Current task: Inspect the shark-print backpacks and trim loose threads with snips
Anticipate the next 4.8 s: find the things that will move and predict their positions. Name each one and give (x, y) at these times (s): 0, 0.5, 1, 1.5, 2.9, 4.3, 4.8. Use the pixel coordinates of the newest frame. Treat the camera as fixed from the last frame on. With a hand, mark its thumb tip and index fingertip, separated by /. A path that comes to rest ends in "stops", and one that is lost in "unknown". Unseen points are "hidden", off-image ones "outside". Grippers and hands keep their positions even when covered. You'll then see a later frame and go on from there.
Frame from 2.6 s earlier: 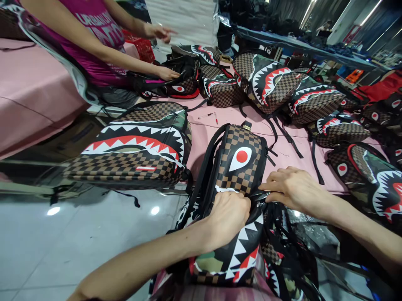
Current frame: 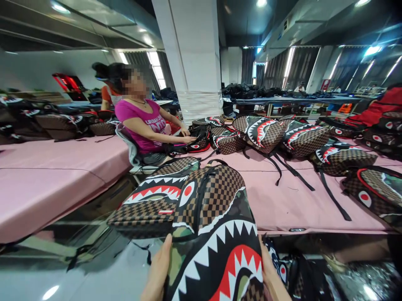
checkered camo shark-print backpack: (215, 242) (243, 228) (229, 231) (228, 237) (255, 232) (245, 182) (250, 183)
black thread snips: hidden hidden hidden (242, 249) outside (261, 275) (289, 174)
left hand: (172, 234)/(184, 238) (211, 206)/(218, 208) (213, 192)/(212, 191) (225, 197)/(221, 181) (229, 280)/(235, 285) (229, 184)/(227, 186) (242, 185)/(240, 185)

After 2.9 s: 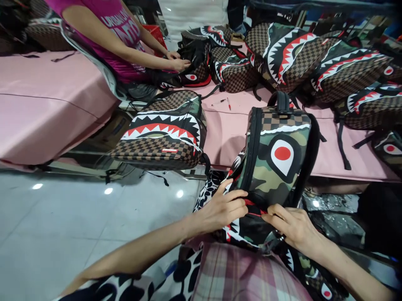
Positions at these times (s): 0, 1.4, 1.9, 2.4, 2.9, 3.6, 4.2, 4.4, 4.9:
checkered camo shark-print backpack: (270, 177) (292, 120) (283, 125) (284, 121) (310, 120) (322, 125) (327, 143) (322, 153) (331, 144)
black thread snips: (276, 232) (289, 221) (388, 109) (390, 66) (329, 119) outside outside outside hidden
left hand: (243, 211)/(247, 213) (270, 120)/(257, 124) (266, 128)/(260, 128) (268, 133)/(264, 125) (251, 63)/(251, 52) (341, 95)/(368, 59) (356, 139)/(373, 109) (374, 166)/(373, 146) (337, 161)/(381, 110)
right hand: (280, 220)/(264, 220) (277, 209)/(266, 202) (360, 106)/(368, 81) (371, 59)/(359, 66) (308, 110)/(312, 115) (397, 86)/(398, 93) outside outside outside

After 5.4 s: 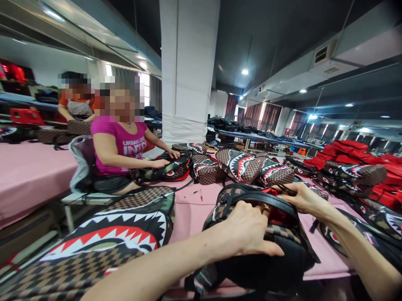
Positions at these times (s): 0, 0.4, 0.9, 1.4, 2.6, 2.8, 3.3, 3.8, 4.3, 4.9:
checkered camo shark-print backpack: (261, 238) (253, 233) (261, 240) (262, 238) (269, 246) (265, 235) (257, 225) (260, 226) (259, 229) (258, 224)
black thread snips: (286, 191) (264, 175) (275, 176) (298, 189) hidden hidden (312, 227) (284, 233) (309, 225) (300, 213)
left hand: (284, 253)/(268, 215) (278, 255)/(259, 220) (259, 183)/(253, 188) (264, 181)/(252, 188) (283, 265)/(264, 249) (281, 241)/(268, 229) (264, 188)/(253, 200) (263, 187)/(251, 198) (264, 191)/(253, 202) (262, 184)/(259, 189)
right hand: (274, 196)/(268, 189) (254, 179)/(258, 187) (263, 182)/(265, 186) (287, 197)/(298, 201) (273, 196)/(280, 205) (275, 185)/(278, 194) (296, 221)/(294, 234) (271, 225)/(278, 237) (302, 219)/(298, 216) (299, 210)/(297, 210)

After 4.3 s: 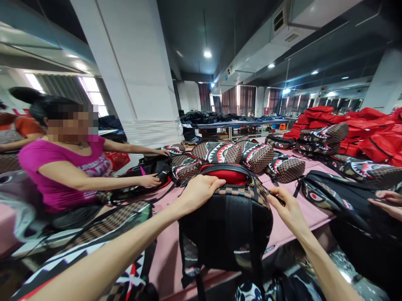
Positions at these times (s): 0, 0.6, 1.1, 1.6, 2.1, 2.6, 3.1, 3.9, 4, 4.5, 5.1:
checkered camo shark-print backpack: (226, 219) (224, 215) (225, 217) (219, 221) (217, 220) (217, 220) (218, 219) (218, 223) (219, 220) (220, 220) (216, 223)
black thread snips: (276, 198) (267, 189) (261, 183) (251, 200) (240, 202) (238, 203) (254, 199) (244, 254) (254, 240) (255, 213) (243, 211)
left hand: (225, 179)/(217, 194) (223, 172)/(222, 178) (227, 201)/(226, 204) (222, 198)/(224, 205) (222, 199)/(225, 207) (223, 200)/(225, 206) (219, 210)/(221, 208) (230, 215)/(230, 205) (230, 216)/(230, 200) (228, 207)/(230, 213) (223, 208)/(227, 215)
right hand: (268, 195)/(266, 192) (266, 186)/(265, 186) (259, 184)/(259, 182) (249, 205)/(248, 196) (246, 204)/(244, 200) (245, 204)/(243, 201) (249, 200)/(248, 194) (237, 231)/(235, 242) (242, 233)/(246, 245) (256, 217)/(256, 209) (249, 210)/(249, 207)

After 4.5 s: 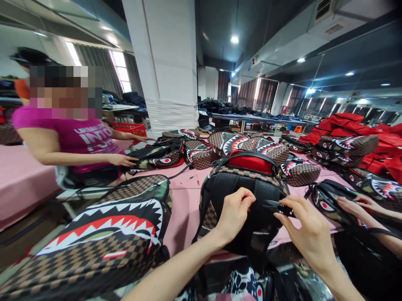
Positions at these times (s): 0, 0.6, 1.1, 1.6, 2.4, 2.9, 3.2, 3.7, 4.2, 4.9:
checkered camo shark-print backpack: (244, 207) (242, 209) (241, 208) (243, 205) (237, 207) (243, 211) (247, 212) (247, 224) (250, 228) (251, 218)
black thread snips: (279, 208) (268, 203) (269, 200) (283, 199) (280, 190) (297, 200) (310, 196) (304, 227) (335, 212) (323, 192)
left hand: (253, 197)/(254, 203) (251, 197)/(252, 204) (258, 211)/(262, 202) (225, 212)/(226, 194) (210, 171)/(214, 179) (252, 188)/(267, 186) (274, 192)/(289, 196) (297, 203)/(304, 204) (305, 203)/(298, 207) (301, 189)/(295, 198)
right hand: (281, 212)/(281, 204) (276, 204)/(275, 201) (275, 202)/(274, 198) (274, 203)/(276, 193) (269, 191)/(274, 184) (279, 198)/(275, 193) (293, 199)/(286, 196) (307, 227)/(306, 202) (318, 220)/(310, 211) (308, 205)/(303, 198)

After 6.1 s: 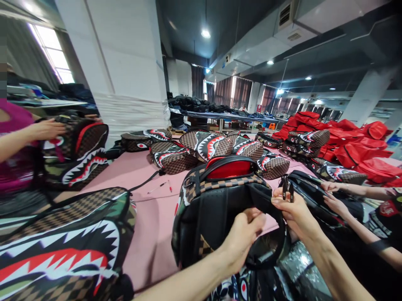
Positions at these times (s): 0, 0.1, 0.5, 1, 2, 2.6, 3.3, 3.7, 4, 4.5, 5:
checkered camo shark-print backpack: (221, 217) (219, 217) (217, 217) (218, 216) (218, 214) (219, 215) (218, 218) (216, 220) (214, 222) (216, 222) hidden
black thread snips: (287, 188) (287, 190) (290, 206) (275, 203) (270, 203) (263, 187) (260, 201) (261, 204) (262, 206) (263, 211) (267, 212)
left hand: (270, 218)/(269, 214) (274, 208)/(274, 203) (272, 206)/(271, 208) (273, 207)/(272, 206) (275, 208)/(273, 206) (271, 209)/(273, 206) (267, 211)/(275, 203) unknown
right hand: (271, 201)/(274, 196) (271, 203)/(274, 197) (276, 213)/(278, 195) (291, 206)/(277, 199) (288, 205)/(277, 199) (273, 204)/(265, 194) (277, 208)/(267, 199) (270, 206)/(265, 203) (270, 205)/(269, 214) (273, 203)/(266, 199) (278, 205)/(270, 202)

